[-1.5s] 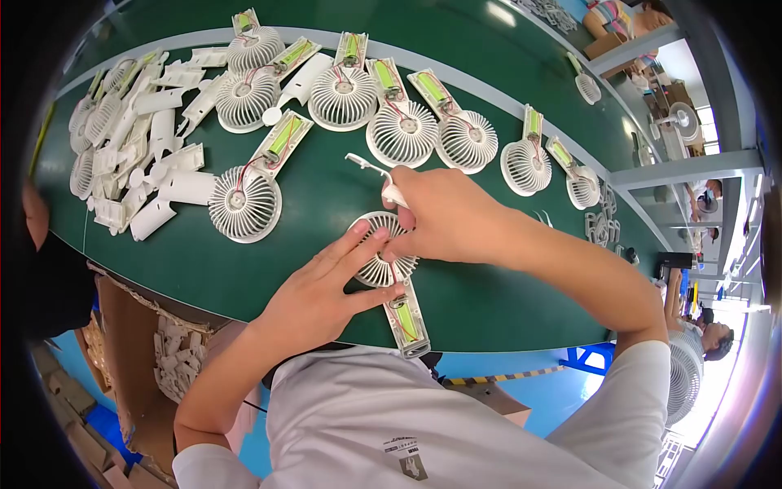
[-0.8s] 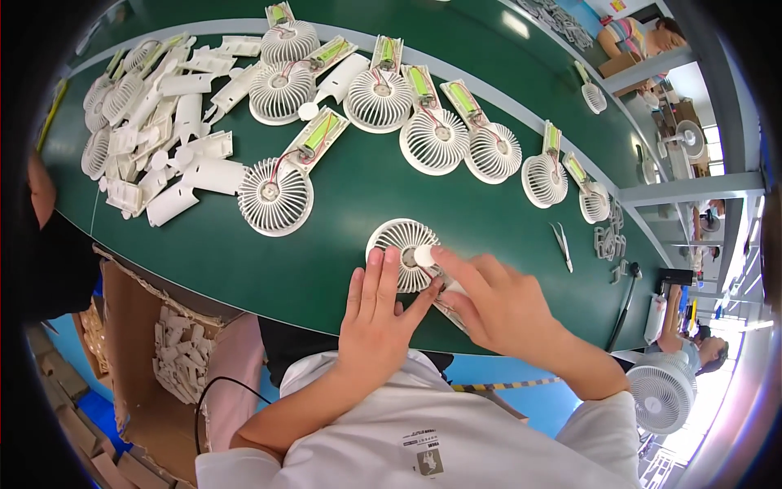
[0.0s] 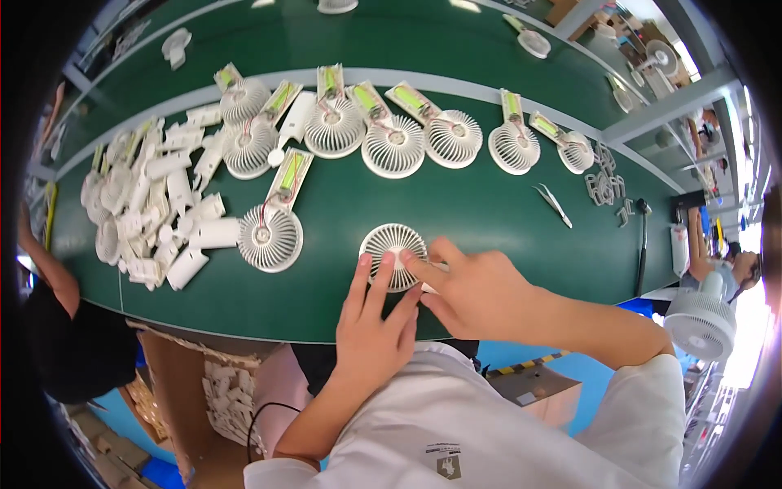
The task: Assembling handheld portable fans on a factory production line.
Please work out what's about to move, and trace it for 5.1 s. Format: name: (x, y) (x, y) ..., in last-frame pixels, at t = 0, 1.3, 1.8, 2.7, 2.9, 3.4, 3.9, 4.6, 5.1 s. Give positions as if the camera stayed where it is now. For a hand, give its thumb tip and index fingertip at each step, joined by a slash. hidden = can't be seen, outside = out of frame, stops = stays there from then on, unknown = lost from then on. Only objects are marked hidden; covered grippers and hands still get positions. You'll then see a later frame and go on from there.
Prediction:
white handheld fan body: (396, 259) (399, 292) (393, 288) (411, 250) (376, 274) (403, 296) (402, 291) (400, 285) (406, 288)
white handle cover with round cap: (430, 281) (443, 303) (440, 304) (435, 305) (401, 324) (409, 350) (411, 346) (408, 342) (422, 345)
grey plastic end loop: hidden hidden hidden (439, 356) (416, 360) (412, 398) (416, 393) (412, 386) (427, 388)
metal tweezers: (555, 205) (555, 205) (555, 205) (555, 205) (555, 205) (511, 257) (434, 336) (426, 333) hidden
left hand: (409, 310)/(415, 289) (416, 320)/(390, 254) (410, 314)/(397, 255) (383, 229)/(365, 185) (363, 278)/(395, 238) (352, 271)/(424, 263) (355, 270)/(424, 261) (367, 269)/(425, 266) (383, 269)/(433, 273)
right hand: (432, 302)/(413, 257) (434, 325)/(442, 287) (430, 316)/(430, 293) (433, 339)/(422, 323) (437, 359)/(426, 346) (529, 235)/(521, 227) (455, 338)/(422, 318) (449, 334)/(426, 325) (467, 337)/(434, 326)

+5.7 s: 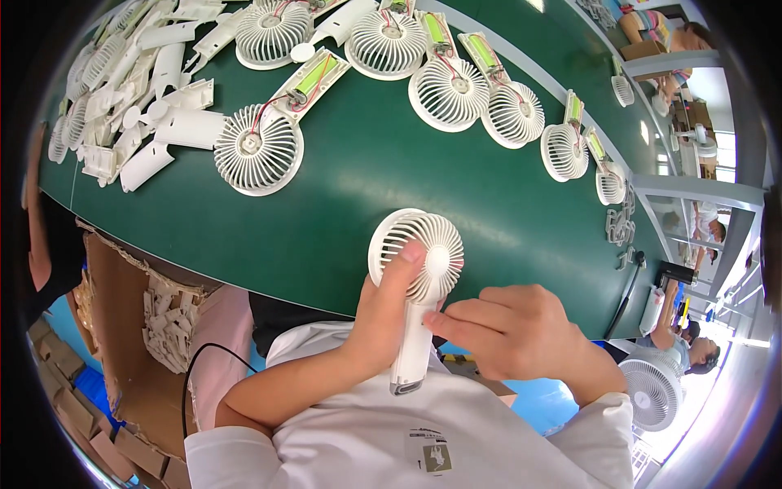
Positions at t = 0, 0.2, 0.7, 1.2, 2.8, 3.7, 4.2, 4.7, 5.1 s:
white handheld fan body: (418, 263) (418, 265) (414, 266) (401, 258) (409, 229) (407, 234) (408, 238) (407, 240) (400, 234)
white handle cover with round cap: (414, 339) (408, 339) (407, 339) (402, 330) (454, 238) (579, 224) (526, 190) stops
grey plastic end loop: (407, 388) (395, 388) (395, 390) (405, 379) hidden (523, 241) (495, 250) (483, 272) (472, 280)
left hand: (403, 238)/(446, 258) (403, 242)/(447, 262) (385, 230)/(449, 247) (332, 228)/(427, 222) (428, 259)/(430, 200) (419, 247)/(422, 202) (407, 255)/(415, 207) (408, 259)/(418, 207) (410, 261)/(421, 206)
right hand: (472, 332)/(437, 319) (468, 336)/(431, 323) (520, 307)/(513, 292) (535, 237)/(564, 209) (464, 264)/(467, 221) (614, 253)/(613, 193) (496, 264)/(500, 230) (476, 289)/(486, 254) (508, 235)/(523, 190)

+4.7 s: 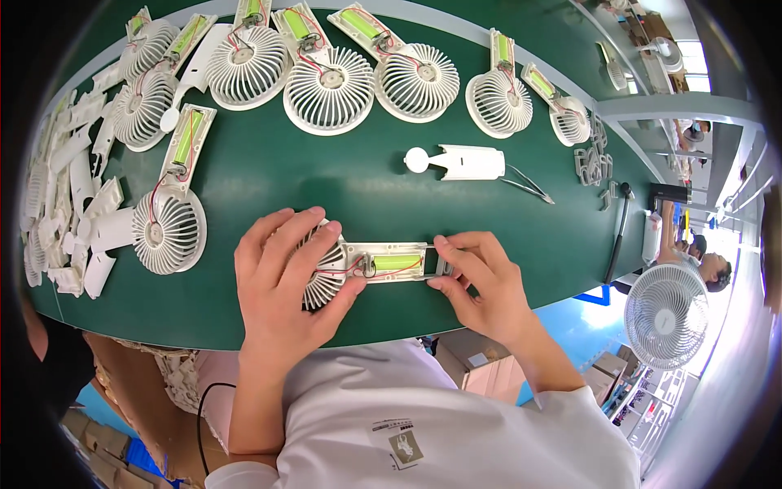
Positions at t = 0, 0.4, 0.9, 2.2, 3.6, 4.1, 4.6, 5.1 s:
white handheld fan body: (336, 264) (327, 260) (316, 246) (321, 237) (316, 237) (315, 238) (321, 230) (307, 304)
white handle cover with round cap: (467, 163) (467, 163) (421, 236) (387, 240) (359, 279) (375, 279) (358, 273) (357, 297)
grey plastic end loop: (442, 260) (427, 277) (423, 294) (423, 294) hidden hidden hidden hidden
left hand: (347, 278)/(333, 229) (349, 281)/(336, 226) (339, 293)/(324, 258) (335, 293)/(358, 252) (332, 297)/(339, 266) (339, 293)/(349, 262) (331, 279)/(349, 249) (331, 324)/(294, 272)
right hand: (436, 283)/(434, 247) (454, 220)/(455, 167) (389, 289)/(391, 239) (383, 276)/(372, 248) (371, 301)/(335, 242) (377, 303)/(381, 264) (367, 284)/(369, 251) (359, 319)/(354, 274)

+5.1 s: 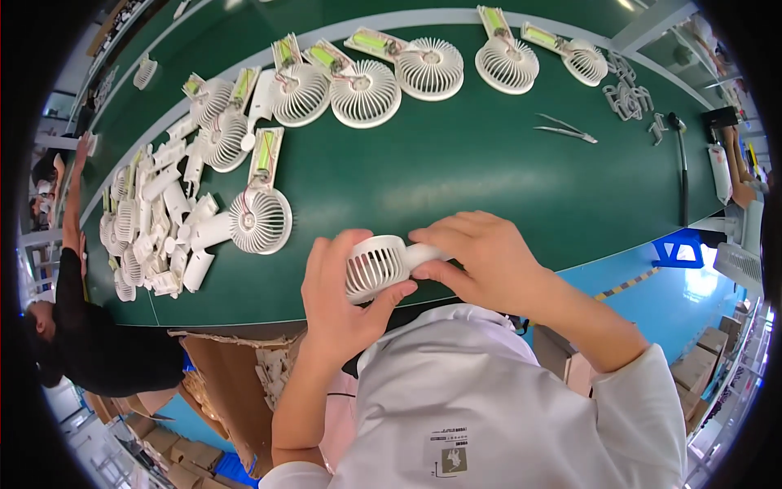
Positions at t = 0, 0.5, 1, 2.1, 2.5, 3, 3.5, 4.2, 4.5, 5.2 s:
white handheld fan body: (379, 267) (386, 261) (416, 247) (376, 210) (372, 210) (358, 214) (359, 210) (401, 222) (377, 118) (215, 18)
white handle cover with round cap: (422, 256) (445, 272) (479, 262) (436, 227) (431, 224) (436, 234) (420, 225) (455, 236) (449, 133) (253, 13)
grey plastic end loop: hidden (496, 265) (526, 283) (482, 241) (488, 235) (487, 239) (481, 240) (495, 238) (416, 142) (269, 13)
black and yellow mallet: (682, 161) (682, 161) (682, 161) (693, 153) (529, 204) (480, 200) (666, 159) (667, 183) stops
white handheld fan body: hidden hidden hidden hidden hidden hidden hidden (186, 31) (186, 31) (174, 58)
left hand: (404, 286)/(364, 238) (394, 281)/(359, 207) (429, 295)/(393, 198) (383, 205)/(366, 170) (383, 195)/(370, 164) (392, 195)/(374, 166) (393, 198)/(372, 166) (425, 259)/(386, 183) (398, 171)/(337, 88) (180, 61)/(165, 62)
right hand: (428, 277)/(416, 236) (467, 285)/(459, 268) (498, 277)/(479, 273) (687, 157)/(687, 154) (546, 220)/(516, 189) (517, 206)/(477, 197) (653, 198)/(656, 161) (540, 218)/(536, 178) (472, 158)/(467, 138) outside

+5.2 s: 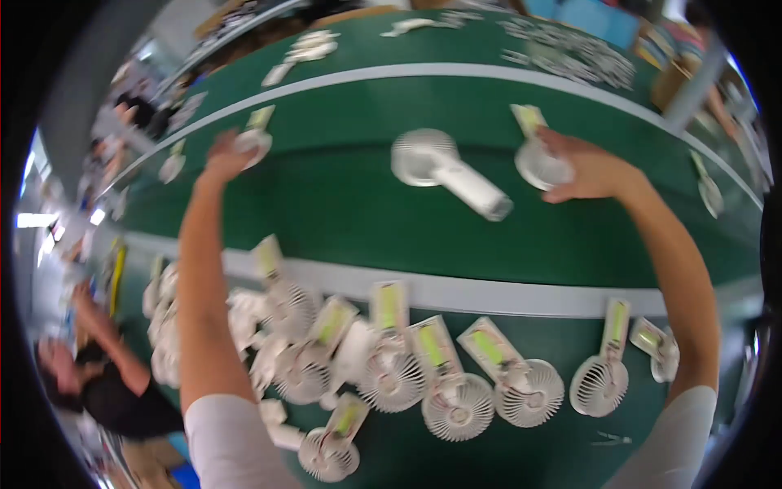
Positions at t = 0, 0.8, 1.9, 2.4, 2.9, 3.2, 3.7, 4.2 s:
white handheld fan body: (252, 143) hidden (449, 478) (455, 482) (448, 476) (444, 468) (421, 467) (426, 462)
white handheld fan body: (542, 159) hidden (475, 421) (336, 384) stops

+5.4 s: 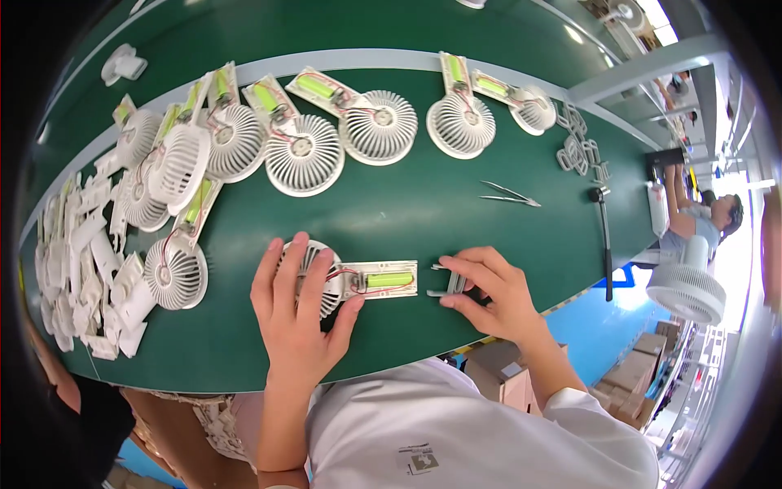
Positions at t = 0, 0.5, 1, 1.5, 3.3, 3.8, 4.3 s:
white handheld fan body: (320, 279) (326, 278) (327, 281) (343, 262) (359, 284) (367, 280) (367, 285)
grey plastic end loop: (452, 281) (443, 274) (425, 274) (440, 273) (440, 350) (439, 350) (429, 360)
white handle cover with round cap: (137, 303) (137, 303) (137, 303) (133, 304) (404, 284) (353, 248) (331, 284)
left hand: (352, 294)/(325, 254) (361, 294)/(331, 253) (362, 300)/(330, 259) (148, 307)/(133, 274) (363, 338)/(380, 310) (365, 334)/(385, 308) (356, 337)/(387, 314)
right hand: (451, 296)/(450, 256) (443, 292)/(431, 254) (426, 296)/(409, 258) (495, 243)/(495, 209) (399, 314)/(402, 301) (363, 283)/(366, 248) (356, 283)/(344, 262)

